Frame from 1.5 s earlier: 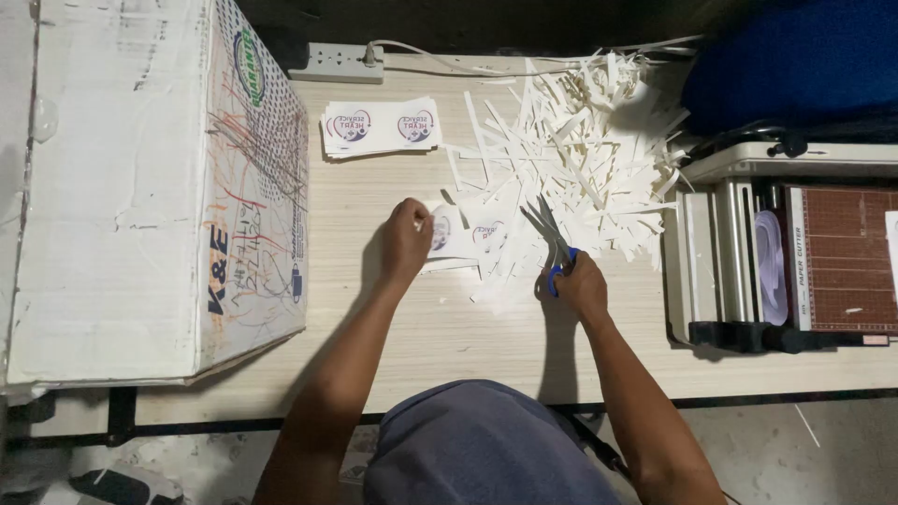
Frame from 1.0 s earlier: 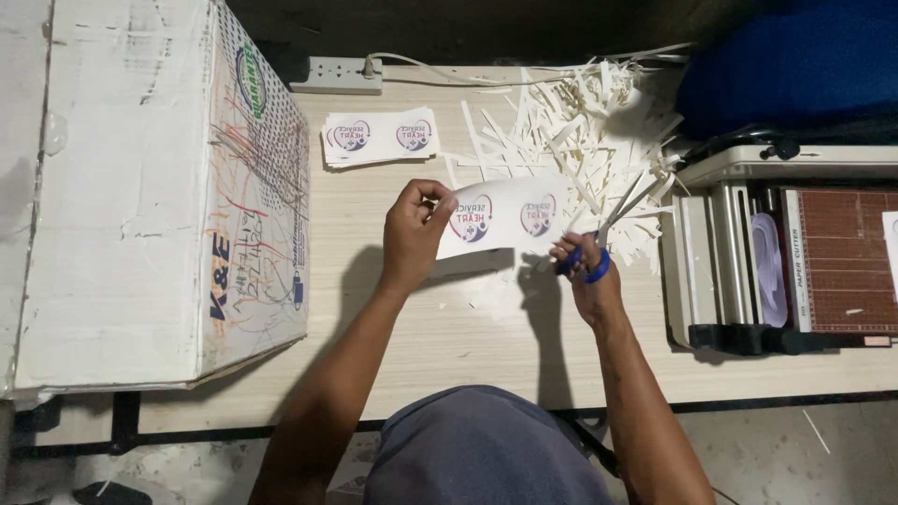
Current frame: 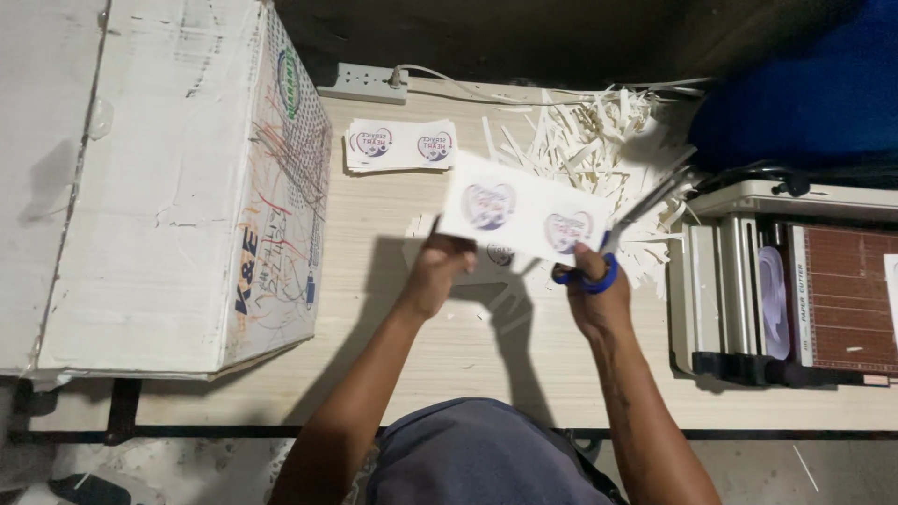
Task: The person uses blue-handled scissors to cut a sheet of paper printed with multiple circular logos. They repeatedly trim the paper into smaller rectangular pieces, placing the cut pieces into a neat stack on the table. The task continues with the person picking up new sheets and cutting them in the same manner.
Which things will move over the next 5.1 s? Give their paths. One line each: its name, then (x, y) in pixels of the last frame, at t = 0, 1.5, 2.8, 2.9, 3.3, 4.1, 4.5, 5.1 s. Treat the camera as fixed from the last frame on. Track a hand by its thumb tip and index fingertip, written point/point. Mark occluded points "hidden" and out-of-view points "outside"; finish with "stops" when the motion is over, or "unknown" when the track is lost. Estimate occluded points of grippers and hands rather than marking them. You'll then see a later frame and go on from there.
blue-handled scissors: (617, 233) (503, 268) (570, 232) (566, 230) (549, 235) (507, 281) (519, 303) (555, 350)
paper sheet with two logos: (526, 216) (410, 196) (464, 202) (483, 205) (482, 180) (481, 142) (500, 170) (532, 255)
left hand: (467, 244)/(466, 228) (475, 209)/(473, 199) (491, 256)/(490, 242) (487, 266)/(486, 256) (492, 243)/(483, 220) (487, 220)/(477, 197) (501, 249)/(490, 218) (536, 325)/(527, 294)
right hand: (581, 246)/(574, 239) (479, 297)/(487, 307) (531, 253)/(534, 249) (525, 260)/(534, 256) (514, 254)/(520, 257) (483, 313)/(487, 320) (494, 339)/(502, 348) (526, 386)/(527, 388)

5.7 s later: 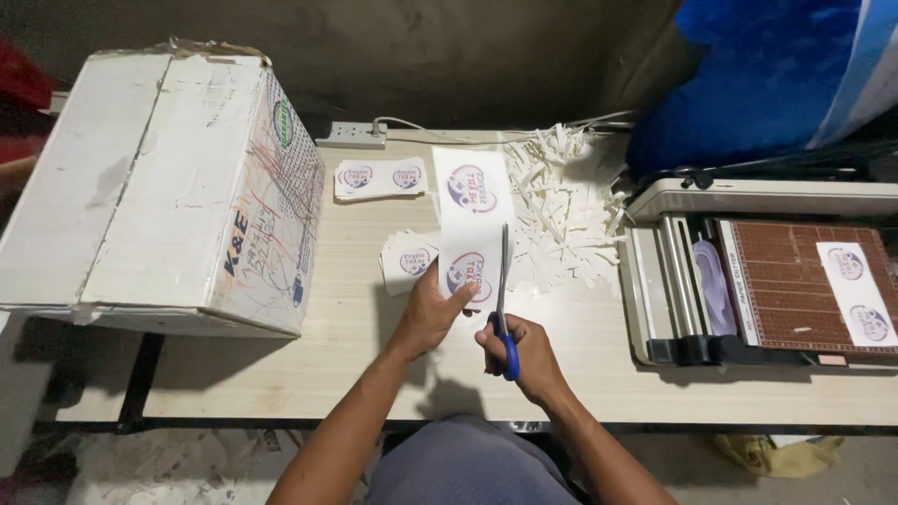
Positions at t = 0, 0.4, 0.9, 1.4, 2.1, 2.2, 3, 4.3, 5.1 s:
blue-handled scissors: (502, 302) (516, 287) (518, 260) (516, 240) (548, 223) (571, 213) (519, 234) (494, 251) (539, 210)
paper sheet with two logos: (473, 227) (483, 235) (487, 228) (486, 218) (491, 246) (494, 264) (434, 247) (429, 202) (466, 202)
left hand: (476, 284)/(472, 262) (489, 293)/(486, 272) (487, 286)/(484, 268) (484, 270)/(484, 259) (480, 290)/(482, 273) (477, 306)/(478, 287) (483, 252)/(480, 246) (481, 208)/(479, 218) (486, 249)/(500, 222)
right hand: (477, 333)/(485, 343) (489, 318)/(488, 324) (490, 288)/(490, 296) (488, 266)/(488, 272) (524, 238)/(520, 248) (540, 232)/(544, 235) (490, 258)/(496, 266) (471, 277)/(479, 286) (507, 237)/(510, 239)

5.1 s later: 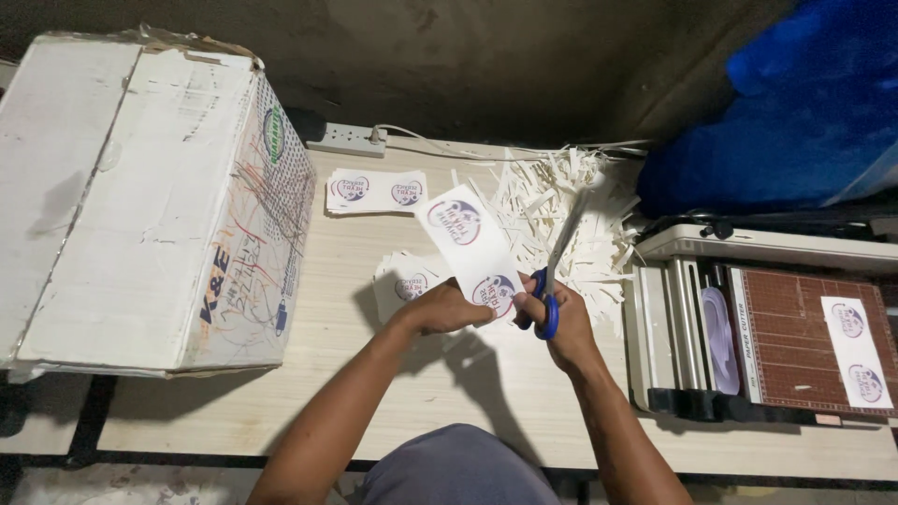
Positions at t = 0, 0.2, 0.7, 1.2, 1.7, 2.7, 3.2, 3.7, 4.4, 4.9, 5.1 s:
blue-handled scissors: (554, 268) (547, 273) (491, 330) (487, 313) (493, 306) (503, 289) (508, 285) (521, 272) (542, 261) (582, 257) (574, 265)
paper sheet with two logos: (473, 252) (493, 243) (454, 199) (456, 200) (468, 205) (478, 224) (483, 232) (494, 244) (500, 259) (489, 276) (482, 273)
left hand: (494, 310)/(509, 276) (501, 288)/(495, 267) (464, 243)/(455, 221) (466, 245)/(459, 224) (473, 251)/(464, 225) (482, 267)/(474, 243) (485, 274)/(478, 252) (491, 286)/(485, 265) (499, 303)/(495, 276) (441, 277)/(441, 264) (437, 285)/(434, 272)
right hand: (517, 296)/(519, 296) (511, 295)/(516, 301) (469, 361)/(474, 360) (467, 344)/(474, 352) (469, 336)/(478, 345) (477, 319)/(486, 331) (481, 312)/(490, 327) (492, 292)/(492, 304) (514, 283)/(514, 293) (545, 281)/(551, 285) (537, 287)/(541, 289)

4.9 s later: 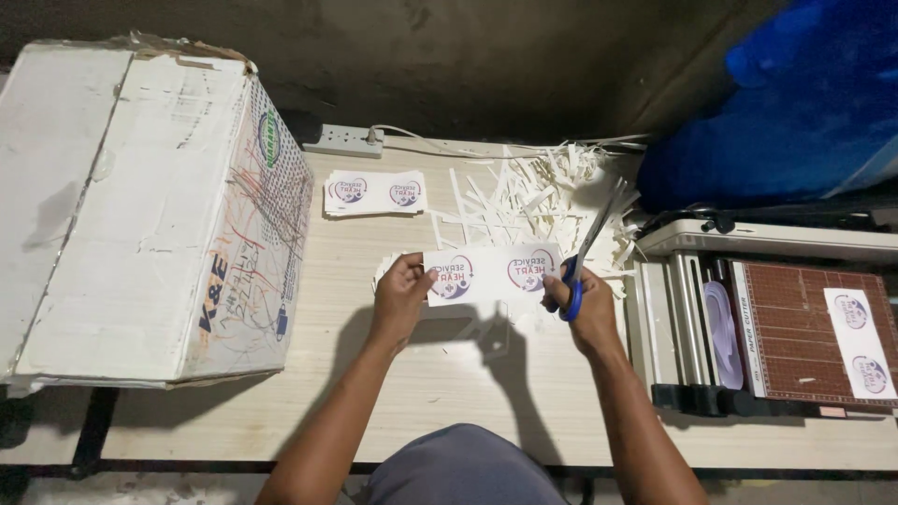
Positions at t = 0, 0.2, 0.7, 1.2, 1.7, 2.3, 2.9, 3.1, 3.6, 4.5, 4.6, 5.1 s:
blue-handled scissors: (582, 254) (575, 263) (528, 315) (526, 314) (525, 315) (523, 312) (521, 314) (523, 314) (523, 313) (576, 266) (576, 268) (531, 264)
paper sheet with two logos: (490, 275) (482, 272) (395, 231) (375, 184) stops
paper sheet with two logos: (438, 310) (438, 310) (438, 310) (438, 310) (438, 310) (438, 285) (438, 293) (439, 291) (444, 296) (489, 272) (485, 275) (428, 277)
left hand: (441, 278)/(440, 264) (437, 286)/(434, 273) (361, 248)/(359, 242) (342, 200)/(339, 194) (380, 276)/(376, 263) (400, 285)/(385, 268) (400, 302)/(377, 274) (402, 301)/(376, 273) (403, 300)/(389, 287) (439, 244)/(439, 239) (429, 241)/(432, 236) (487, 291)/(486, 284)
right hand: (546, 279)/(552, 283) (538, 285)/(541, 287) (527, 341)/(540, 334) (519, 337)/(538, 336) (526, 343)/(538, 336) (526, 342)/(538, 336) (524, 342)/(537, 335) (524, 343)/(538, 337) (526, 342)/(540, 336) (549, 284)/(553, 288) (545, 288)/(550, 290) (497, 286)/(505, 290)

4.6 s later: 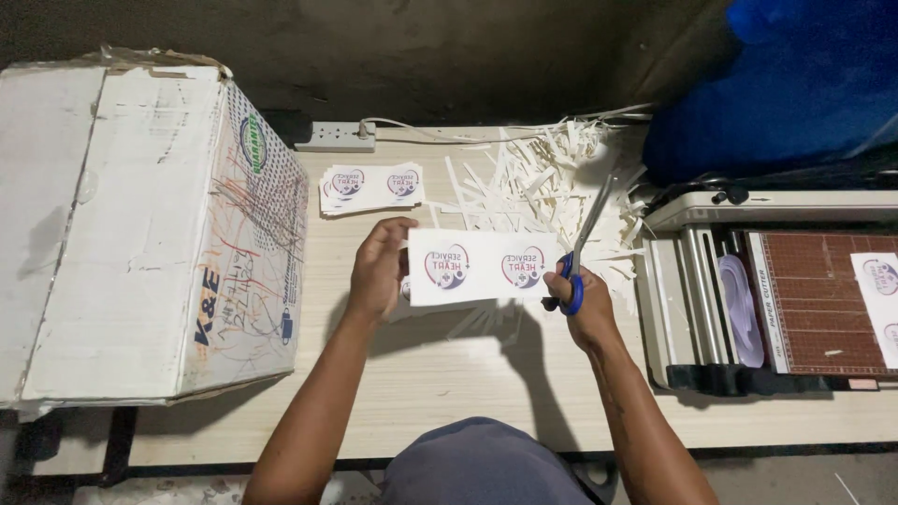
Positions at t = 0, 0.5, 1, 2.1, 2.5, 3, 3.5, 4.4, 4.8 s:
blue-handled scissors: (578, 252) (528, 253) (484, 308) (502, 284) (517, 283) (552, 257) (489, 311) (491, 296) (495, 287)
paper sheet with two logos: (484, 267) (426, 274) (391, 247) (422, 250) (435, 239) (494, 215) (437, 169) (451, 170) (466, 186)
left hand: (420, 238)/(424, 232) (484, 284)/(485, 277) (453, 244)/(451, 238) (484, 258)/(481, 254) (492, 257)/(490, 257) (494, 278)/(492, 260) (449, 233)/(440, 215) (461, 235)/(451, 215) (468, 248)/(458, 221)
right hand: (546, 276)/(553, 277) (494, 279)/(504, 282) (462, 343)/(469, 337) (476, 313)/(483, 320) (491, 307)/(497, 317) (514, 283)/(519, 283) (469, 344)/(474, 339) (468, 328)/(478, 338) (472, 318)/(481, 326)

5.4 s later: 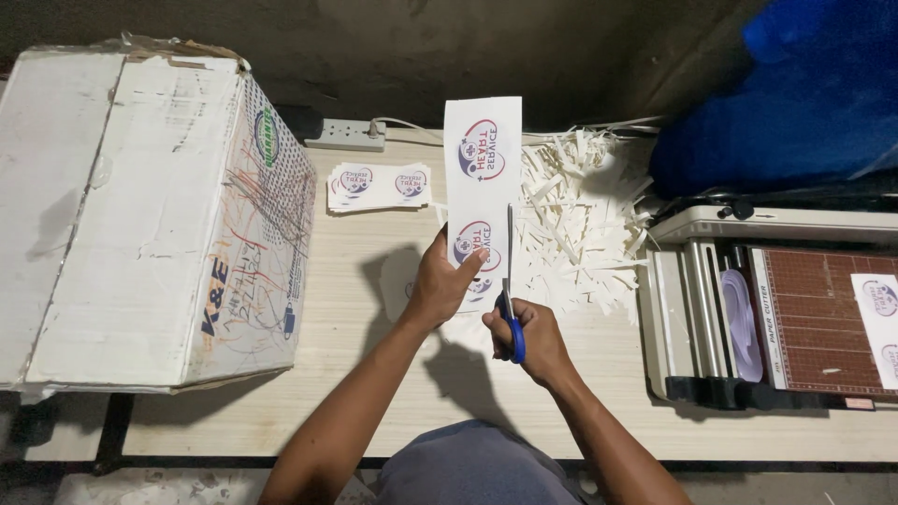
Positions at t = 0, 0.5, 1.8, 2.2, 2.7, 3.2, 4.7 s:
blue-handled scissors: (509, 285) (520, 274) (534, 258) (550, 246) (598, 231) (611, 234) (502, 292)
paper sheet with two logos: (481, 191) (493, 205) (502, 224) (518, 241) (518, 255) (503, 255) (427, 232)
left hand: (486, 253)/(477, 227) (495, 266)/(488, 243) (501, 284)/(500, 263) (514, 298)/(510, 270) (507, 309)/(506, 281) (437, 256)/(454, 240) (479, 239)/(475, 240)
right hand: (484, 315)/(493, 327) (493, 300)/(500, 314) (502, 285)/(504, 294) (520, 272)/(514, 266) (565, 246)/(559, 258) (573, 267)/(580, 267) (479, 323)/(487, 333)

